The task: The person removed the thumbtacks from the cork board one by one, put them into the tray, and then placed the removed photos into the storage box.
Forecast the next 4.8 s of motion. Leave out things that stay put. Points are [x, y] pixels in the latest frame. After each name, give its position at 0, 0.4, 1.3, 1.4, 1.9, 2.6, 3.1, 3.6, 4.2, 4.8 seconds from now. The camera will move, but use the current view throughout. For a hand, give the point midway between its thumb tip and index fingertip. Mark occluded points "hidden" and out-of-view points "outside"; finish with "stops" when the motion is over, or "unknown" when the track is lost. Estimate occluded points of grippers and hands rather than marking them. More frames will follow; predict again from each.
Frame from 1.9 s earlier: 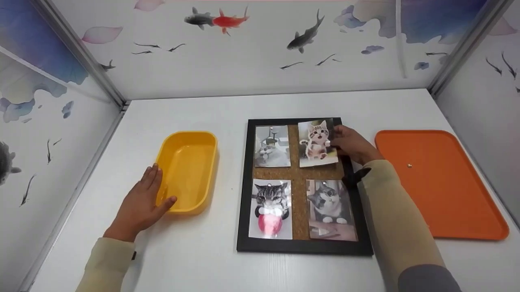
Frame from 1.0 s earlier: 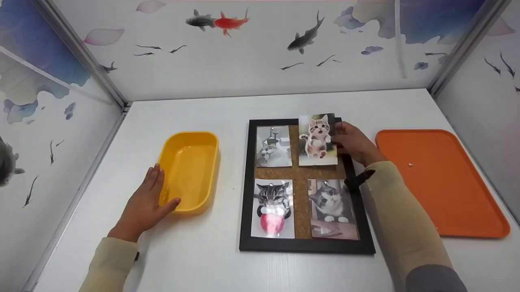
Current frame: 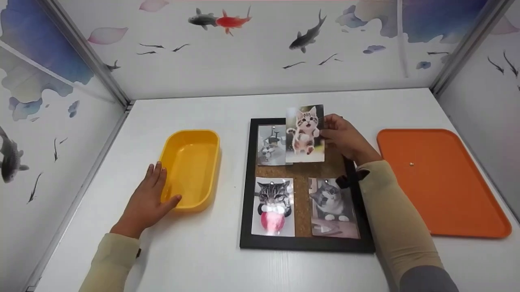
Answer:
photo of a ginger kitten with raised paws: [305, 134] [297, 133] [275, 131] [270, 130] [255, 130] [232, 139] [220, 142] [211, 149] [203, 154] [195, 160]
right hand: [323, 129] [315, 127] [293, 124] [288, 123] [272, 123] [251, 130] [238, 134] [229, 140] [220, 145] [213, 152]

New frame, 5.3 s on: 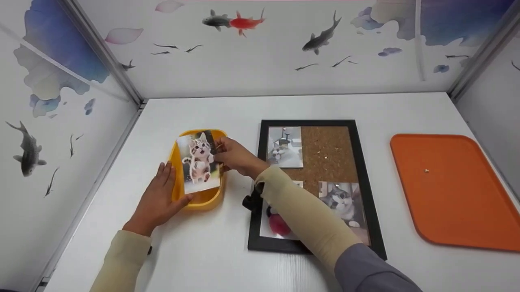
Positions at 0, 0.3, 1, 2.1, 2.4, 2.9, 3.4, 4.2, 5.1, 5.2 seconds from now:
photo of a ginger kitten with raised paws: [199, 161] [194, 163] [191, 164] [188, 165] [189, 166] [192, 167] [193, 167] [194, 170] [196, 173] [197, 174]
right hand: [216, 153] [211, 156] [207, 158] [204, 158] [202, 161] [203, 160] [204, 154] [204, 151] [197, 157] [197, 159]

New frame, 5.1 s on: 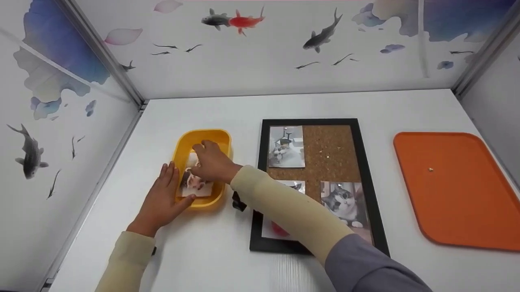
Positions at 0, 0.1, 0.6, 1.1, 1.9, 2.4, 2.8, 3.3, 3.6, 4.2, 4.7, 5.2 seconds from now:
right hand: [198, 158] [198, 160] [204, 164] [222, 167] [261, 148] [271, 147] unknown

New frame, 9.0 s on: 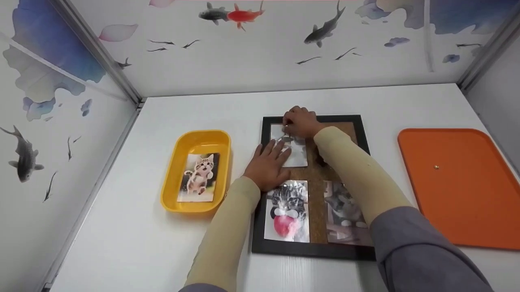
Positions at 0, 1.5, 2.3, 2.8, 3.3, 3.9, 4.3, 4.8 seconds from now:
small metal thumbtack: [287, 126] [287, 126] [287, 126] [287, 126] [287, 126] [287, 125] [291, 125] [305, 127]
right hand: [289, 129] [289, 129] [290, 129] [290, 131] [291, 131] [291, 130] [295, 131] [309, 135]

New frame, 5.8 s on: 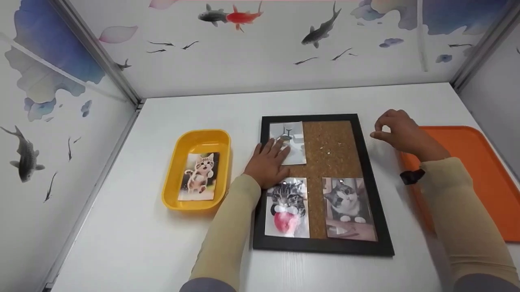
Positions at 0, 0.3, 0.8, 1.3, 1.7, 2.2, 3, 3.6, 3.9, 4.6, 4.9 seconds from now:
small metal thumbtack: [373, 133] [393, 141] [428, 153] [435, 162] [434, 164] [434, 164] [435, 164] [436, 166] [436, 166] hidden hidden
right hand: [377, 138] [398, 146] [429, 158] [436, 165] [436, 165] [436, 166] [436, 165] [435, 162] [427, 156] [377, 144] [354, 141]

